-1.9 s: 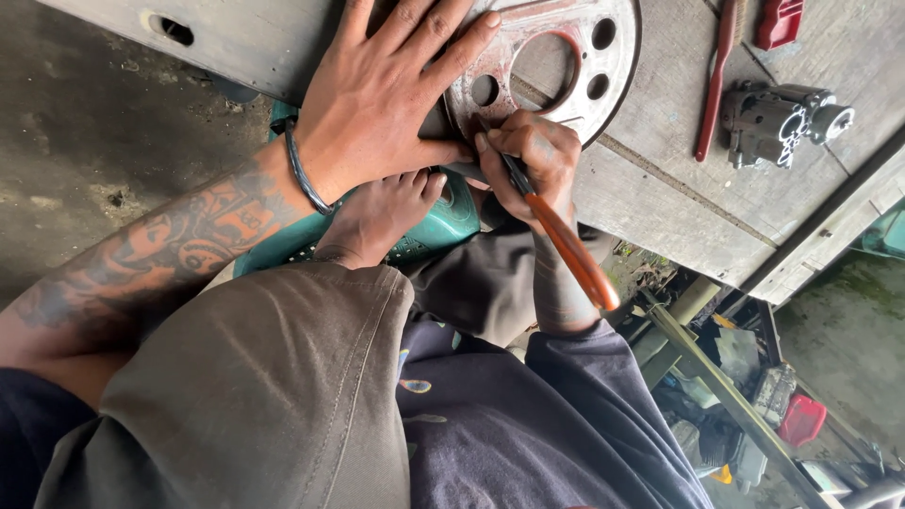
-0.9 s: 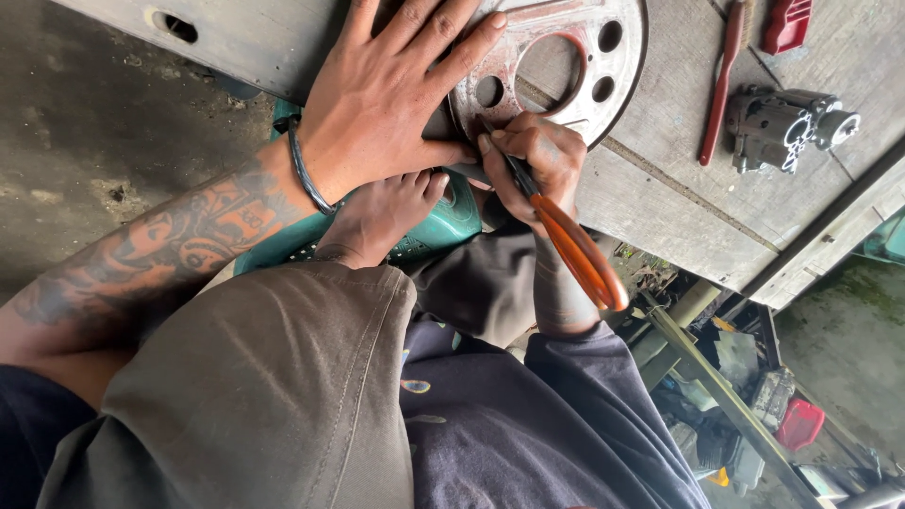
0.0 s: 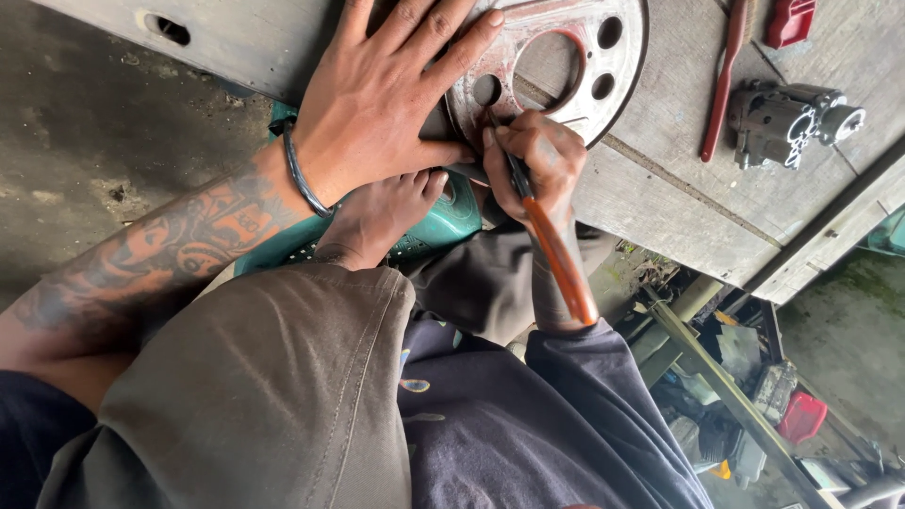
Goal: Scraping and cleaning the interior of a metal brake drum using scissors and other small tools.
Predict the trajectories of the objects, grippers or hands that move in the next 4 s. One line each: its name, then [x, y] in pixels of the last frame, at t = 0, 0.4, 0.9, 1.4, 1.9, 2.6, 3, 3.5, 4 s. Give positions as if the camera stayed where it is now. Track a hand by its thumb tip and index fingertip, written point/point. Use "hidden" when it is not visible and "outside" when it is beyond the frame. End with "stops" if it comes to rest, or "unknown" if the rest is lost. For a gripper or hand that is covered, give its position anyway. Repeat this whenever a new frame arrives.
round metal brake drum plate: [547, 64] [548, 68] [547, 67] [542, 73] [553, 85] [560, 63] [520, 89] [522, 93] [528, 81]
orange-handled scissors: [544, 228] [549, 231] [535, 235] [604, 232] [658, 248] [655, 258] [656, 256] [651, 253] [653, 247]
left hand: [480, 155]/[498, 10] [471, 153]/[502, 10] [470, 154]/[500, 12] [485, 174]/[496, 17] [473, 171]/[503, 87] [522, 121]/[532, 77] [495, 143]/[518, 64] [500, 138]/[494, 45] [520, 74]/outside
right hand: [489, 128]/[504, 152] [488, 140]/[502, 165] [488, 139]/[497, 158] [558, 144]/[581, 167] [638, 165]/[637, 189] [660, 184]/[647, 201] [667, 178]/[649, 196] [654, 164]/[646, 186] [624, 154]/[625, 179]

